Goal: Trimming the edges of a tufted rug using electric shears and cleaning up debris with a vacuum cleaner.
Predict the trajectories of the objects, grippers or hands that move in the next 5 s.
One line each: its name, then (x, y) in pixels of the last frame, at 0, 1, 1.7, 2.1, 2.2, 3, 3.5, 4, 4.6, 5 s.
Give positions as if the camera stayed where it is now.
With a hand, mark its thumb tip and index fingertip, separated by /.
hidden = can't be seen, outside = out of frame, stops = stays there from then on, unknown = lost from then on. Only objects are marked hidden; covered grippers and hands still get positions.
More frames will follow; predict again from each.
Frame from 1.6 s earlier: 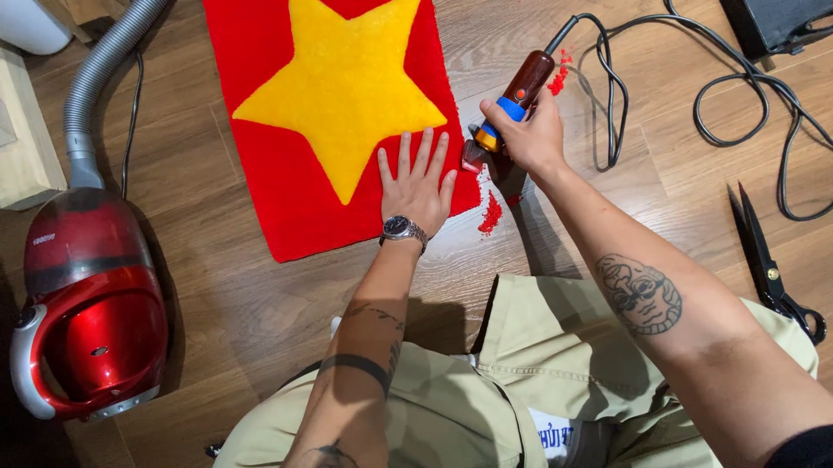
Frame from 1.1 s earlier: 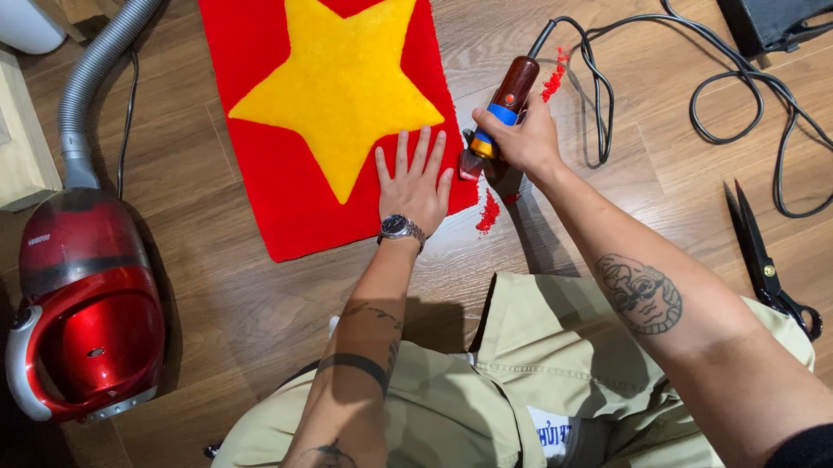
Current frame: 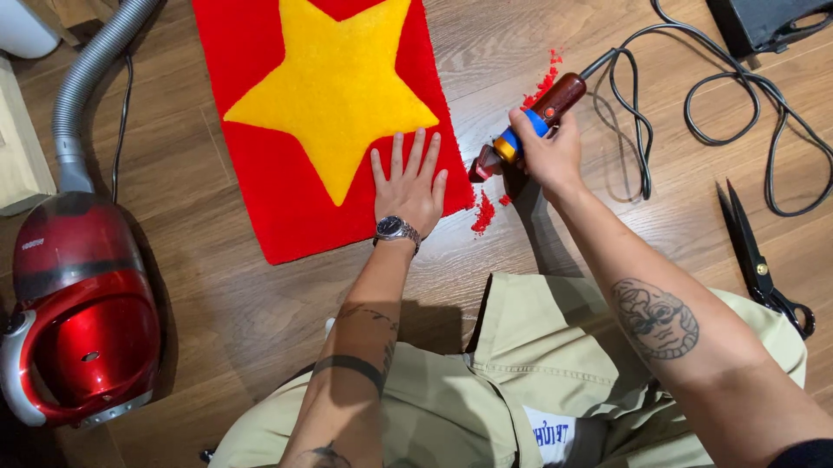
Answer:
dark red electric shears with blue tape: (531, 125) (500, 115) (502, 130) (523, 141) (525, 141) (523, 157) (548, 160) (541, 166) (539, 169) (543, 174)
right hand: (516, 108)/(539, 114) (478, 104)/(500, 109) (480, 120)/(503, 124) (507, 127)/(525, 135) (513, 127)/(530, 136) (514, 146)/(528, 154) (547, 142)/(556, 154) (540, 149)/(547, 162) (535, 155)/(544, 167) (542, 156)/(549, 170)

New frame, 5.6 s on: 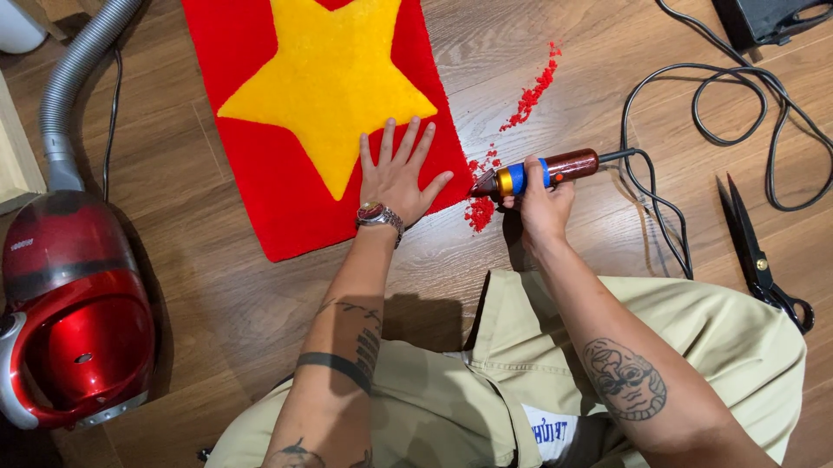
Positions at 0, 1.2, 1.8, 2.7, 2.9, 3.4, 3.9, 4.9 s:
dark red electric shears with blue tape: (535, 174) (530, 192) (544, 193) (529, 197) (542, 190) (532, 193) (524, 197) (548, 190)
right hand: (533, 157)/(541, 172) (532, 175)/(540, 191) (553, 175)/(553, 198) (538, 177)/(540, 199) (550, 172)/(551, 194) (540, 175)/(542, 196) (531, 178)/(533, 201) (560, 170)/(562, 194)

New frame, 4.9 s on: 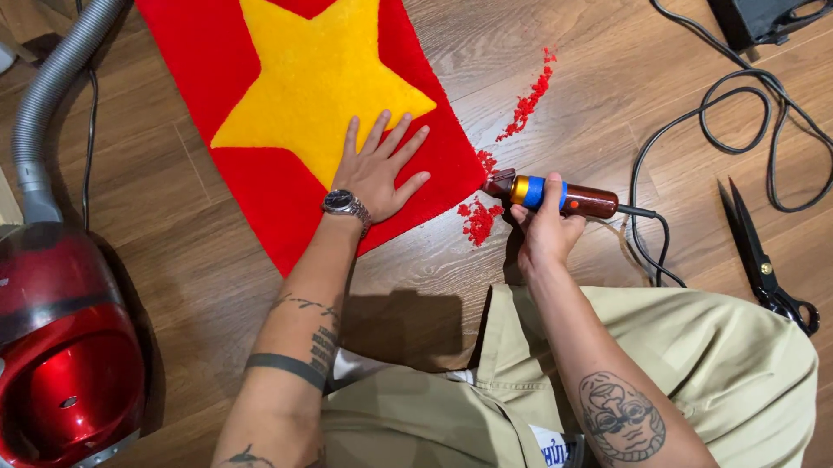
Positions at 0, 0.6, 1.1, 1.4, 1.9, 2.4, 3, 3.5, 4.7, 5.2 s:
dark red electric shears with blue tape: (549, 195) (537, 199) (529, 206) (524, 207) (526, 209) (525, 208) (523, 211) (512, 215) (514, 213) (497, 219)
right hand: (562, 175)/(562, 198) (545, 181)/(548, 203) (535, 186)/(537, 210) (530, 190)/(533, 210) (533, 192)/(537, 212) (530, 191)/(531, 211) (529, 194)/(532, 214) (517, 197)/(523, 218) (517, 197)/(526, 217) (499, 203)/(508, 222)

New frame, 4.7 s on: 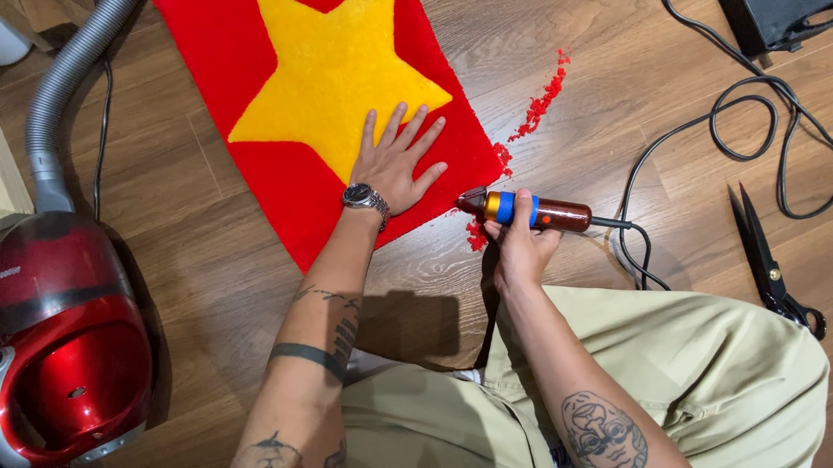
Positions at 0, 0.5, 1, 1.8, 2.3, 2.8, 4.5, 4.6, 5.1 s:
dark red electric shears with blue tape: (525, 211) (508, 216) (494, 224) (571, 171) (579, 166) (571, 164) (533, 198) (527, 199) (563, 188)
right hand: (528, 194)/(536, 214) (511, 199)/(518, 219) (496, 205)/(505, 223) (574, 145)/(575, 171) (575, 140)/(587, 163) (566, 139)/(578, 163) (527, 177)/(537, 198) (520, 180)/(531, 201) (555, 167)/(570, 184)

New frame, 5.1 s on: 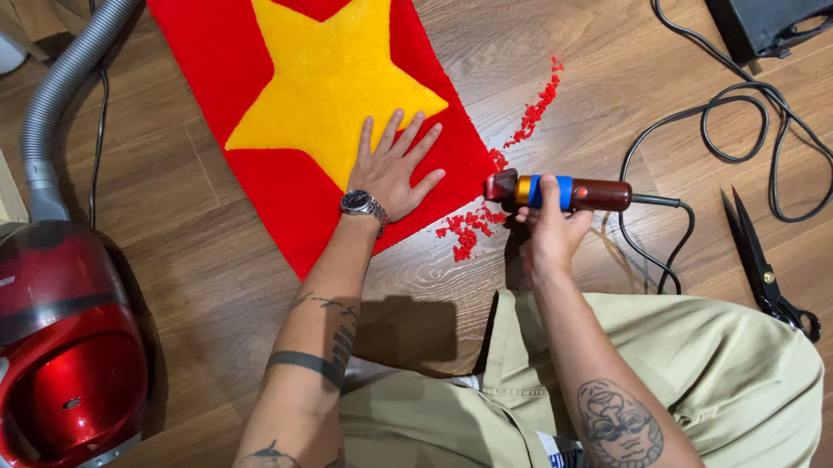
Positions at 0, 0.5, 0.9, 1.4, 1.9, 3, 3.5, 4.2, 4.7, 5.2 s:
dark red electric shears with blue tape: (558, 192) (563, 169) (552, 168) (563, 161) (551, 168) (561, 164) (548, 162) (521, 174) (499, 191) (559, 193)
left hand: (439, 171)/(438, 129) (434, 162)/(438, 128) (429, 161)/(438, 129) (430, 159)/(439, 127) (429, 158)/(439, 128) (428, 157)/(440, 126) (428, 156)/(440, 125) (427, 156)/(439, 125) (427, 153)/(439, 128) (446, 172)/(441, 127)
right hand: (550, 172)/(565, 189) (551, 150)/(575, 164) (538, 151)/(563, 163) (552, 143)/(577, 157) (537, 151)/(563, 163) (548, 140)/(575, 153) (536, 142)/(561, 154) (505, 156)/(534, 166) (482, 179)/(508, 186) (551, 179)/(566, 189)

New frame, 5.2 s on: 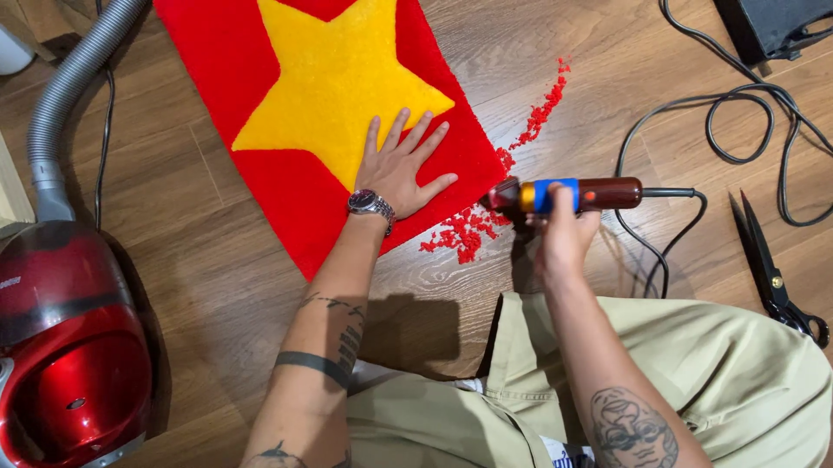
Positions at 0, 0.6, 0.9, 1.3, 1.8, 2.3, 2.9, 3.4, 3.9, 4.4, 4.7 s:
dark red electric shears with blue tape: (564, 195) (581, 161) (580, 157) (572, 159) (571, 164) (561, 172) (565, 174) (557, 178) (560, 176) (563, 180) (554, 182)
left hand: (450, 173)/(445, 128) (457, 153)/(443, 108) stops
right hand: (556, 180)/(570, 190) (574, 144)/(587, 160) (573, 143)/(588, 157) (559, 142)/(574, 157) (562, 149)/(575, 165) (554, 155)/(568, 173) (559, 155)/(568, 174) (551, 160)/(563, 180) (552, 160)/(565, 177) (556, 163)/(567, 182) (550, 164)/(560, 182)

